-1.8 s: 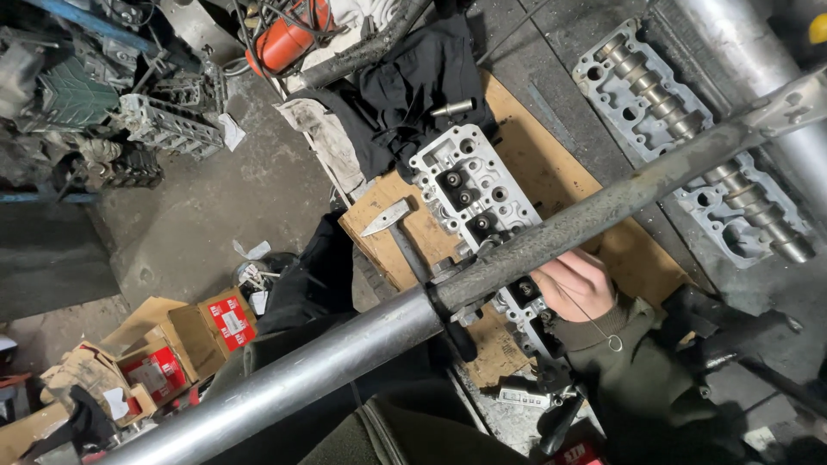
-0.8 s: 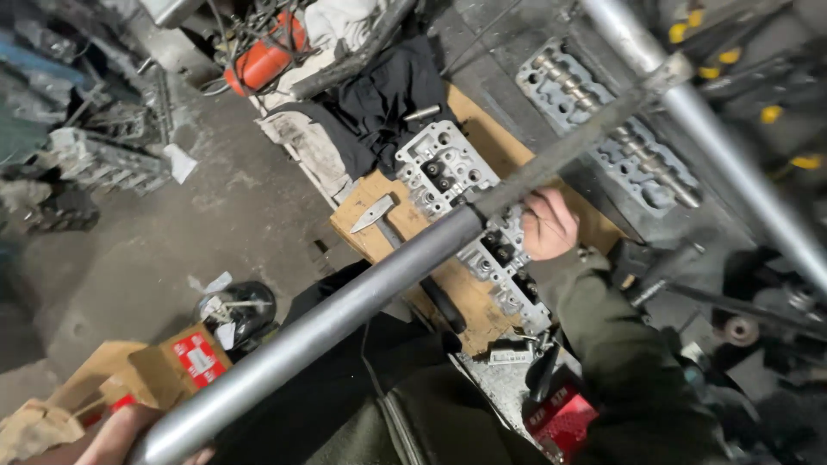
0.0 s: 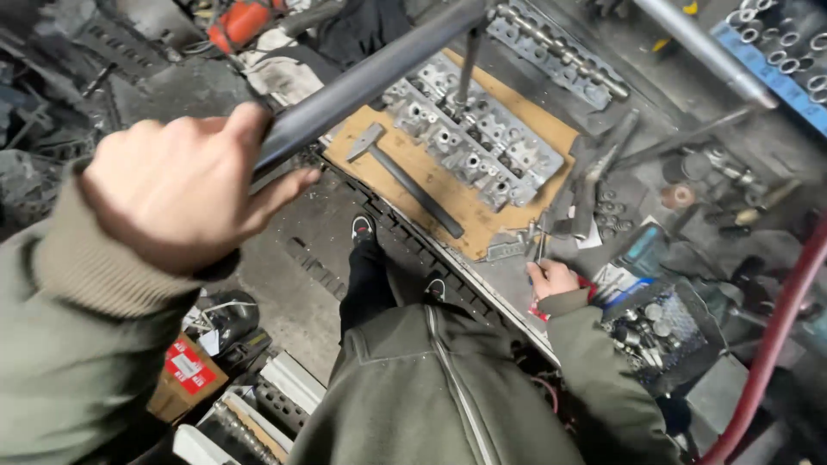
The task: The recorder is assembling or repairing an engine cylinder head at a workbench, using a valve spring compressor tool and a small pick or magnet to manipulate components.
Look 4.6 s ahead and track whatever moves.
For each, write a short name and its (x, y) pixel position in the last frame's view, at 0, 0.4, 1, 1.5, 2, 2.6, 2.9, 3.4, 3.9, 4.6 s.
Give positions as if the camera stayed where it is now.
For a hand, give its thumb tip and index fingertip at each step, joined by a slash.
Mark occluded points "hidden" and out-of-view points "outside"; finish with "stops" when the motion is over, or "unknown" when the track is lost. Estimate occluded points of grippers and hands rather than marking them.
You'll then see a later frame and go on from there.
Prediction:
long metal valve spring compressor lever: (420, 45) (401, 23) outside outside outside stops
telescopic magnetic pickup tool: hidden (534, 229) (531, 307) (672, 372) (731, 377) (625, 327) (570, 323) (452, 313) (454, 286) (477, 217)
left hand: (301, 179)/(234, 141) (297, 173)/(230, 119) (351, 154)/(324, 69) (313, 129)/(294, 74) unknown
right hand: (530, 264)/(531, 275) (527, 237)/(533, 229) (525, 297)/(523, 289) (656, 343)/(683, 346) (740, 369)/(720, 364) (688, 319)/(661, 311) (632, 302)/(603, 296) (486, 303)/(459, 304) (454, 295)/(457, 280) (479, 239)/(474, 228)

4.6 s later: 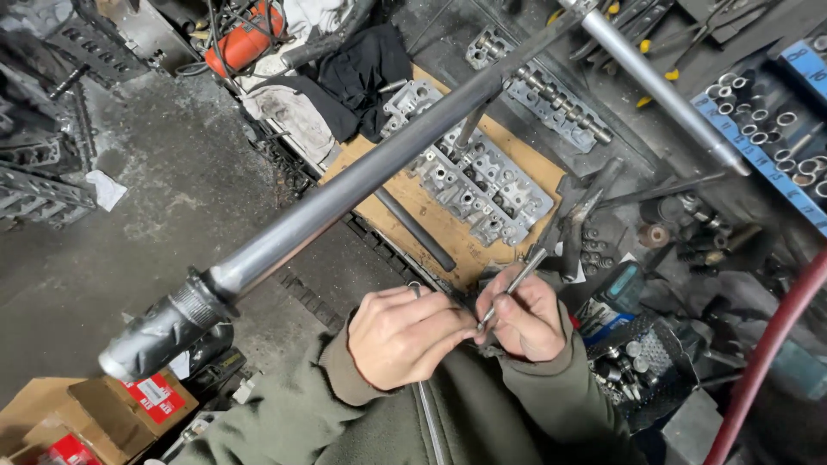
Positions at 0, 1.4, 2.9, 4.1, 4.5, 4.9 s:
telescopic magnetic pickup tool: (513, 287) (520, 173) (516, 177) (604, 195) (600, 234) (601, 252)
left hand: (470, 332)/(467, 325) (478, 185)/(470, 182) (478, 188)/(472, 189) (481, 184)/(477, 183) (500, 247)/(484, 236) (533, 232)/(526, 229)
right hand: (506, 299)/(499, 288) (514, 141)/(507, 140) (510, 148)/(504, 143) (642, 143)/(617, 150) (632, 188)/(605, 199) (660, 217)/(633, 224)

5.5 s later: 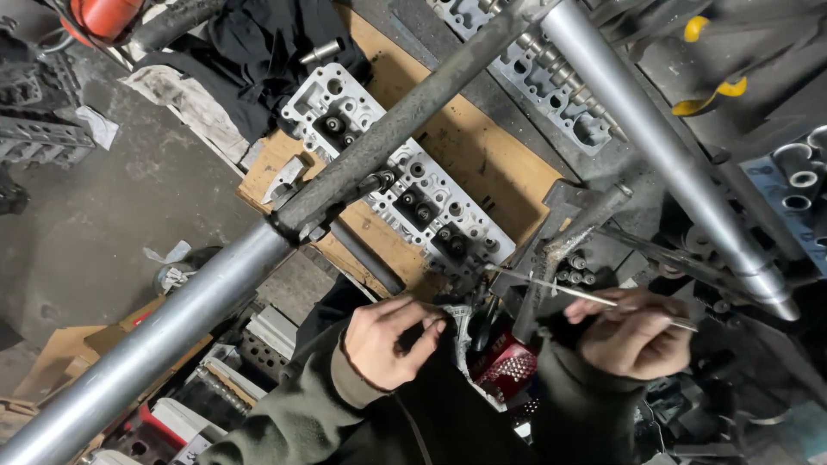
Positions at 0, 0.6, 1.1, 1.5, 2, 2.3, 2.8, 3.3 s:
telescopic magnetic pickup tool: (592, 298) (557, 159) stops
tiny metal valve keeper: (443, 318) (433, 312) (424, 341) (427, 338) (437, 326) (437, 314) (419, 298) hidden
left hand: (438, 327)/(432, 321) (424, 319)/(421, 309) (418, 344)/(420, 335) (424, 348)/(424, 350) (428, 334)/(432, 323) (425, 327)/(430, 315) (400, 317)/(413, 299) (385, 325)/(392, 291)
right hand: (648, 308)/(622, 302) (485, 284)/(488, 262) (432, 346)/(432, 333) (433, 344)/(434, 331) (435, 329)/(443, 319) (436, 322)/(439, 309) (423, 304)/(423, 297) (423, 221)/(423, 207)

